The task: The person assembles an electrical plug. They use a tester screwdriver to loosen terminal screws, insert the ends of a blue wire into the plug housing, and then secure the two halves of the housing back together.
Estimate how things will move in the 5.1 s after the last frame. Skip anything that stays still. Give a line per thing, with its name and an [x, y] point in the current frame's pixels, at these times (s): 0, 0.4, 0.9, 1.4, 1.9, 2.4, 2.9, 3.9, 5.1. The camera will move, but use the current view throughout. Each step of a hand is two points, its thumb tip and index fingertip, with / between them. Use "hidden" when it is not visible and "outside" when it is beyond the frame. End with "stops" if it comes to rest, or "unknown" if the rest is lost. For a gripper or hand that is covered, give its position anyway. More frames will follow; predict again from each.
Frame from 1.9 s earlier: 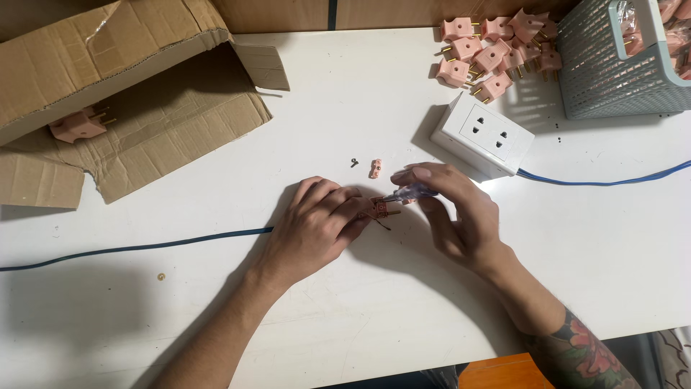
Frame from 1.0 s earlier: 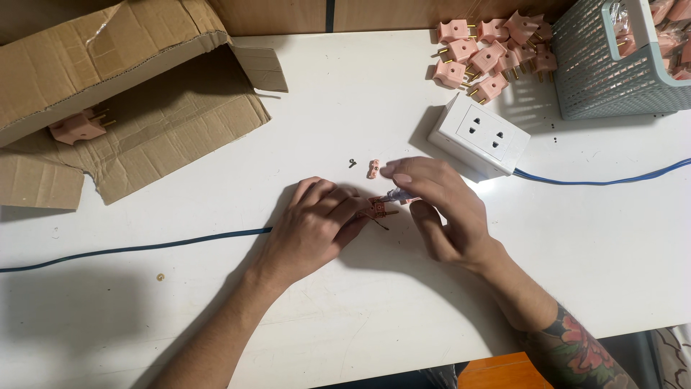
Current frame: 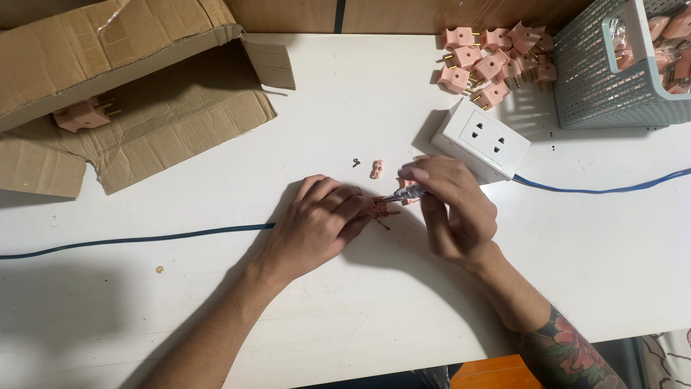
clear tester screwdriver: [407, 193] [399, 198] [406, 197] [408, 192] [405, 190] [406, 198] [441, 160] [414, 147] [414, 147]
right hand: [426, 191]/[411, 174] [401, 205]/[410, 187] [423, 207]/[412, 177] [422, 194]/[418, 175] [412, 194]/[417, 173] [405, 209]/[410, 190] [447, 175]/[468, 164] [399, 208]/[404, 198] [382, 211]/[379, 206]

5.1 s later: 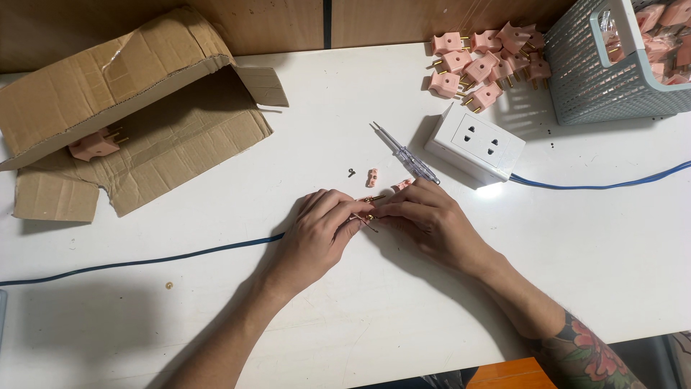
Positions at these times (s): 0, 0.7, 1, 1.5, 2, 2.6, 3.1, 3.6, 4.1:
right hand: [377, 220]/[373, 215] [384, 217]/[371, 213] [381, 217]/[368, 211] [389, 210]/[383, 205] [390, 210]/[386, 206] [384, 216]/[378, 209] [383, 213]/[378, 209] [374, 214]/[371, 207] [380, 211]/[369, 209]

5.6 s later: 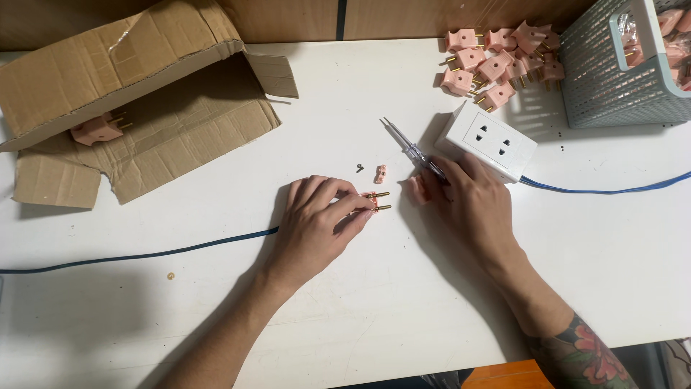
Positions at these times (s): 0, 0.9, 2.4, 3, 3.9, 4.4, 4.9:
clear tester screwdriver: [416, 152] [422, 202] [374, 213] [371, 214] [376, 208] [389, 209] [384, 211]
dark blue wire: [142, 256] [141, 254] [128, 259] [131, 259] [135, 258] stops
left hand: [367, 211]/[366, 210] [370, 212]/[365, 208] [370, 215]/[361, 197] [371, 217]/[359, 188] stops
right hand: [427, 175]/[432, 163] [430, 209]/[438, 190] [389, 215]/[384, 198] [395, 213]/[380, 201] [398, 205]/[387, 191] [405, 209]/[392, 187] [393, 213]/[390, 196]

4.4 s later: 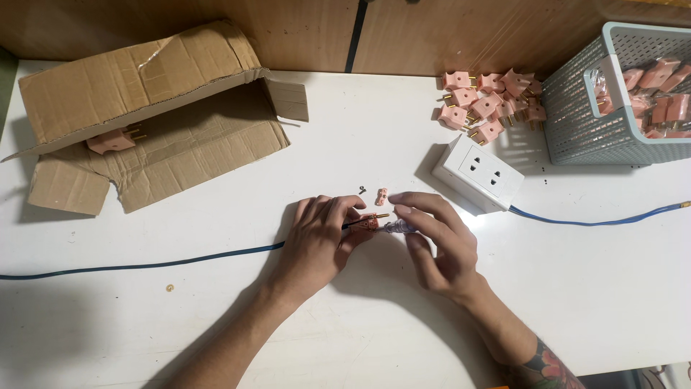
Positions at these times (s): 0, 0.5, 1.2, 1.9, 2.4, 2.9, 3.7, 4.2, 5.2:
clear tester screwdriver: [399, 227] [394, 229] [408, 230] [416, 224] [427, 176] [409, 172] [409, 172] [413, 174] [427, 218]
small pink clamp piece: [381, 197] [381, 197] [381, 197] [381, 197] [381, 197] [378, 208] [373, 227] stops
left hand: [370, 237]/[362, 209] [372, 238]/[363, 208] [372, 238]/[364, 210] [373, 236]/[363, 209] [359, 240]/[364, 204] [356, 237]/[363, 207] [359, 236]/[365, 207] [379, 236]/[378, 215] [379, 233]/[361, 229]
right hand: [408, 229]/[397, 208] [395, 233]/[394, 216] [400, 231]/[409, 208] [410, 224]/[415, 209] [424, 190]/[429, 172] [385, 204]/[382, 188] [383, 239]/[379, 222] [424, 196]/[427, 183] [441, 224]/[429, 211]

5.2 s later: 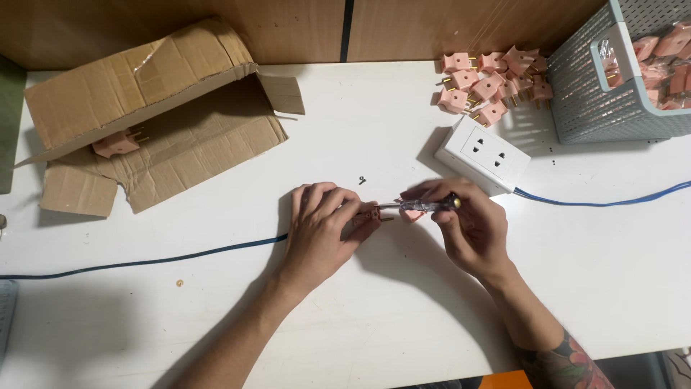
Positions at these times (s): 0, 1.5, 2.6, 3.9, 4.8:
clear tester screwdriver: [419, 205] [387, 216] [388, 216] [382, 206] [401, 212]
right hand: [437, 211]/[425, 199] [395, 220]/[382, 208] [393, 223]/[380, 193] [388, 207]/[380, 195] [381, 212]/[391, 203]

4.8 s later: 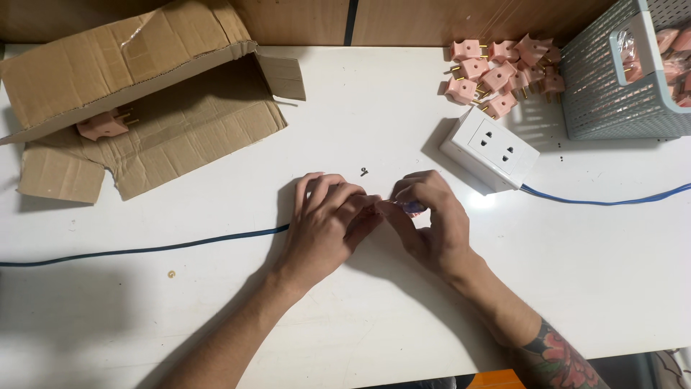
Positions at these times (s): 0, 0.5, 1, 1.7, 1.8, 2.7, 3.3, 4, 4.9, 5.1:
clear tester screwdriver: [410, 206] [406, 204] [403, 204] [399, 205] [405, 205] [441, 157] [429, 193] [418, 201] [404, 195] [395, 201]
left hand: [380, 218]/[372, 207] [382, 219]/[377, 202] [382, 219]/[376, 204] [381, 221]/[375, 202] [378, 222]/[374, 203] [382, 220]/[382, 197] [381, 220]/[362, 212] [379, 219]/[360, 212] [383, 219]/[367, 210] [382, 220]/[364, 215]
right hand: [386, 205]/[397, 197] [394, 203]/[396, 192] [393, 203]/[397, 190] [397, 211]/[403, 191] [399, 208]/[410, 190] [444, 162]/[459, 146] [424, 199]/[438, 183] [408, 211]/[423, 180] [416, 191]/[404, 169] [401, 193]/[399, 182]

